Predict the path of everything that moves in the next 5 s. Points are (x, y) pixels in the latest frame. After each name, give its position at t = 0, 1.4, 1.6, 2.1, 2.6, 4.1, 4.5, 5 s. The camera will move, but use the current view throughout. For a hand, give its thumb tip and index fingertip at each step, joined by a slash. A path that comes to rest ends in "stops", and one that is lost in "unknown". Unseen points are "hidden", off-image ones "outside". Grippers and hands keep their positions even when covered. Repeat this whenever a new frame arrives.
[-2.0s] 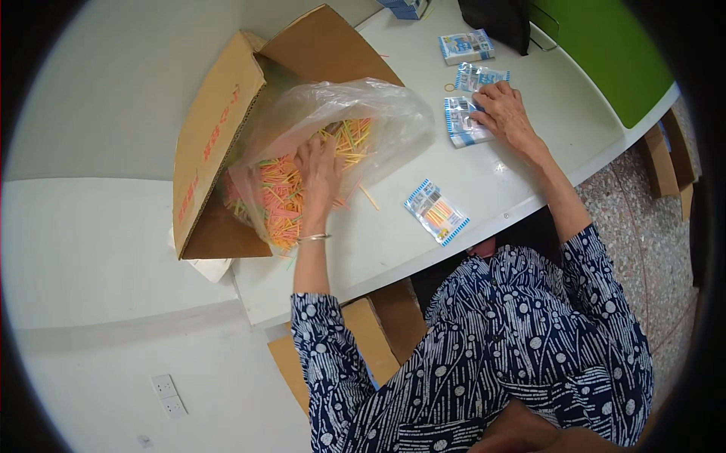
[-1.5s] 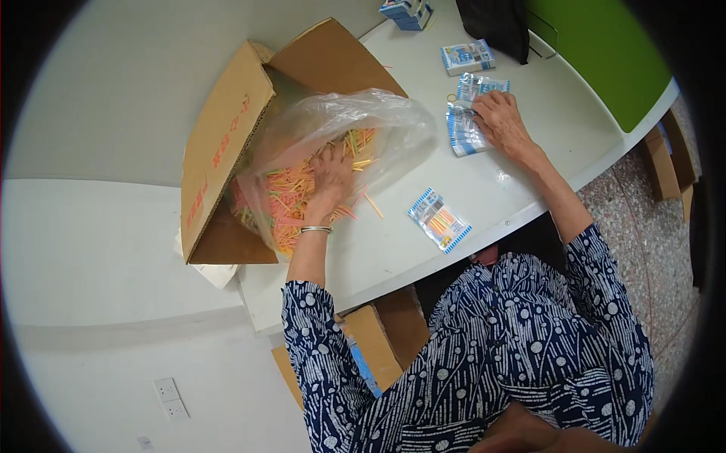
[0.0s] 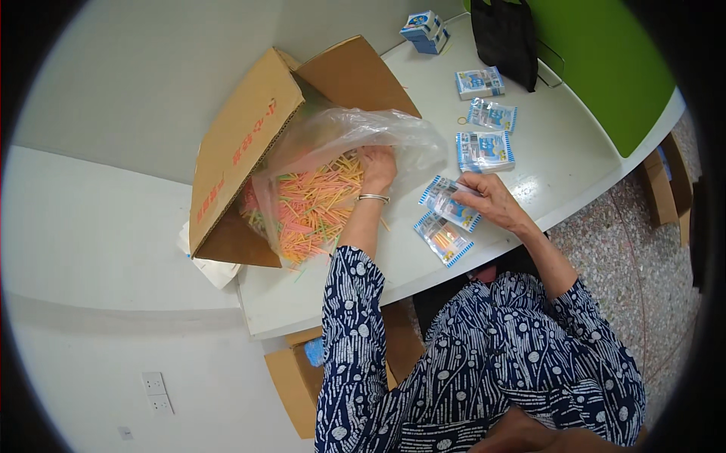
blue and clear plastic packet: (451, 203) (394, 190) (390, 197) (413, 213) (414, 222) (422, 202) (419, 208) (420, 213)
bunch of pink and yellow sticks: hidden (406, 227) (406, 229) (349, 194) (373, 199) (403, 184) (403, 193) (408, 204)
thin green stick: hidden hidden hidden hidden hidden (347, 154) (374, 189) hidden
left hand: (387, 151)/(384, 135) (407, 213)/(417, 214) (409, 212)/(419, 209) (351, 187)/(363, 184) (378, 195)/(392, 191) (345, 162)/(347, 168) (353, 196)/(352, 197) (381, 201)/(383, 193)
right hand: (457, 197)/(466, 200) (396, 182)/(391, 187) (395, 190)/(394, 195) (416, 204)/(419, 211) (422, 216)/(420, 221) (434, 195)/(427, 197) (430, 201)/(424, 201) (432, 207)/(425, 208)

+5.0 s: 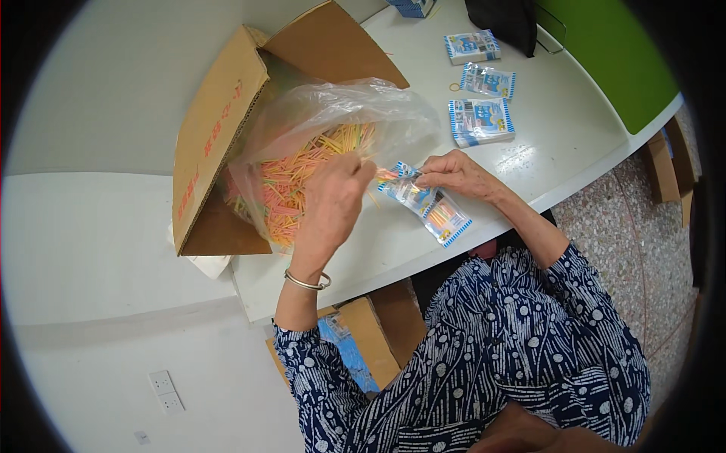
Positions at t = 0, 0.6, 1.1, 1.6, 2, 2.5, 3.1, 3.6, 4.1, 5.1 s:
blue and clear plastic packet: (411, 189) (417, 196) (416, 190) (421, 188) (425, 193) (424, 183) (424, 193) (428, 201) (433, 208) (433, 208)
bunch of pink and yellow sticks: (397, 180) (416, 196) (420, 194) (423, 195) (427, 198) (425, 191) (424, 203) (432, 208) stops
left hand: (366, 181)/(367, 172) (385, 184)/(390, 178) (381, 176)/(385, 167) (395, 168)/(397, 150) (412, 165)/(410, 144) (393, 173)/(394, 160) (415, 185)/(403, 161) (424, 193)/(414, 170) (351, 156)/(342, 138) (337, 135)/(325, 127)
right hand: (423, 183)/(415, 184) (422, 186)/(412, 186) (425, 183)/(416, 185) (425, 181)/(416, 183) (426, 180)/(415, 181) (425, 180)/(416, 178) (426, 201)/(421, 198) (430, 213)/(426, 208) (482, 122)/(484, 105) (484, 111)/(481, 101)

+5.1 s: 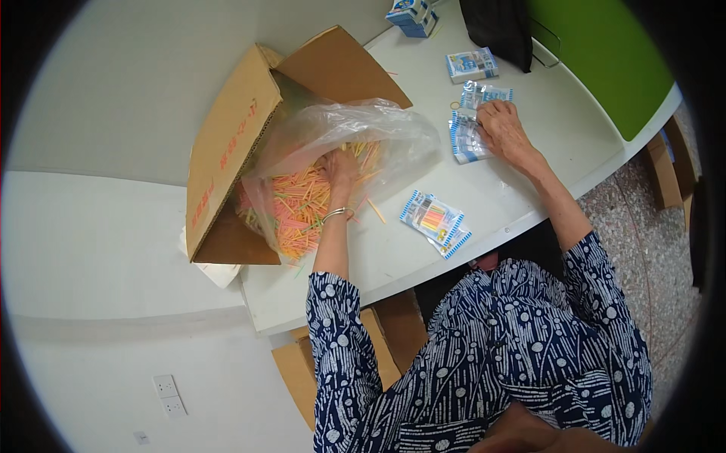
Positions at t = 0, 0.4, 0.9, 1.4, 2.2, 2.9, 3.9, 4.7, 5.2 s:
blue and clear plastic packet: (476, 134) (479, 133) (478, 135) (464, 145) (431, 206) (433, 214) (431, 220) (436, 225) (435, 216)
bunch of yellow and orange sticks: hidden (337, 166) (339, 169) (342, 179) (368, 183) (373, 202) (375, 225) (386, 208) (416, 208)
left hand: (346, 151)/(334, 144) (335, 155)/(341, 155) (339, 160)/(341, 159) (340, 167)/(346, 167) (368, 173)/(384, 169) (377, 190)/(391, 192) (382, 216)/(392, 215) (396, 200)/(405, 202) (393, 201)/(394, 180)
right hand: (484, 127)/(481, 118) (489, 118)/(480, 110) (484, 119)/(484, 118) (461, 134)/(473, 141) (436, 196)/(440, 205) (438, 205)/(439, 209) (437, 211)/(431, 212) (438, 219)/(430, 218) (439, 206)/(432, 205)

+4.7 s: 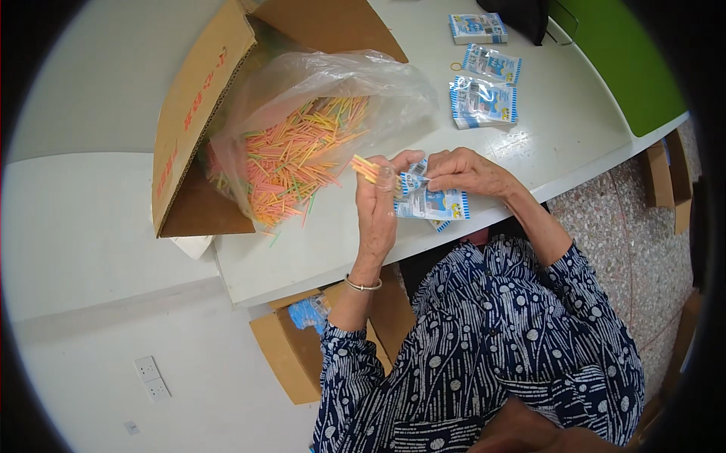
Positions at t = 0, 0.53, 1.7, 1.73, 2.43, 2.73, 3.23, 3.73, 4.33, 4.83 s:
blue and clear plastic packet: (431, 196) (430, 186) (426, 164) (423, 165) (422, 176) (424, 167) (424, 171) (425, 177) (425, 157) (422, 160)
bunch of yellow and orange sticks: (374, 173) (408, 175) (410, 155) (408, 156) (422, 176) (427, 168) (427, 171) (429, 176) (432, 160) (428, 163)
thin pink stick: hidden hidden hidden hidden hidden (385, 141) (375, 153) hidden hidden hidden
left hand: (386, 165)/(395, 168) (383, 167)/(383, 143) (337, 110)/(333, 109) (335, 111)/(330, 112) (375, 168)/(383, 160) (363, 147)/(369, 136) (355, 159)/(361, 158) (389, 158)/(391, 147) (361, 96)/(357, 89) (330, 119)/(324, 102)
right hand: (431, 189)/(422, 186) (433, 175)/(424, 172) (430, 158)/(419, 153) (428, 158)/(418, 153) (427, 167)/(418, 160) (429, 160)/(419, 154) (431, 162)/(420, 156) (429, 164)/(419, 160) (435, 150)/(426, 150) (431, 152)/(423, 153)

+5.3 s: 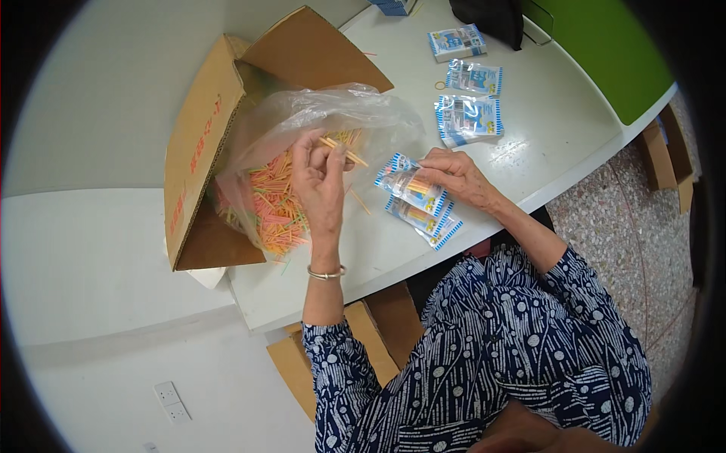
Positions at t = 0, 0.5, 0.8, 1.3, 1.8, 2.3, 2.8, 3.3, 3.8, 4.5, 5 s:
blue and clear plastic packet: (412, 185) (419, 192) (412, 192) (415, 208) (421, 213) (426, 209) (417, 221) stops
blue and clear plastic packet: (468, 117) (468, 117) (468, 117) (468, 117) (468, 117) (468, 113) (427, 172) (411, 205) (400, 206) (403, 204) (403, 197)
bunch of yellow and orange sticks: (419, 187) (423, 193) (417, 198) (422, 209) (425, 218) (425, 212) (419, 217) stops
left hand: (339, 146)/(326, 133) (388, 171)/(390, 170) (403, 186)/(387, 164) (411, 196)/(400, 178) (411, 201)/(403, 181) (420, 206)/(408, 181) (423, 175)/(418, 163) (392, 195)/(393, 191) (311, 181)/(305, 171) (279, 167)/(272, 152) (280, 165)/(266, 150)
right hand: (422, 177)/(415, 175) (421, 178)/(411, 175) (418, 180)/(409, 176) (423, 217)/(421, 215) (424, 222)/(424, 218) (473, 118)/(473, 104) (447, 182)/(437, 156) (416, 195)/(424, 192) (407, 195)/(423, 195) (410, 193)/(421, 192) (409, 185)/(426, 193)

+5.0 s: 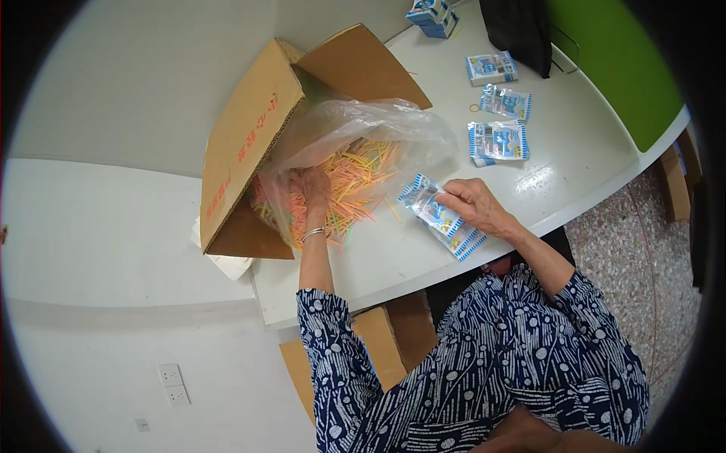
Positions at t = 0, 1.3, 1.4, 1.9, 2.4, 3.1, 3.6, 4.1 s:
blue and clear plastic packet: (434, 207) (432, 194) (433, 194) (433, 196) (431, 200) (443, 214) (447, 219) (450, 216)
bunch of pink and orange sticks: hidden (346, 168) (348, 169) (353, 169) (352, 166) (386, 186) (400, 195) (437, 213)
left hand: (318, 169)/(306, 153) (348, 158)/(350, 154) (349, 160)/(352, 156) (334, 155)/(343, 157) (349, 153)/(361, 154) (385, 174)/(404, 166) (400, 184)/(415, 175) (412, 197)/(419, 186)
right hand: (441, 197)/(455, 206) (436, 189)/(441, 205) (436, 187)/(441, 204) (436, 191)/(440, 207) (437, 196)/(438, 206) (447, 206)/(449, 212) (452, 213)/(454, 212) (453, 210)/(449, 207)

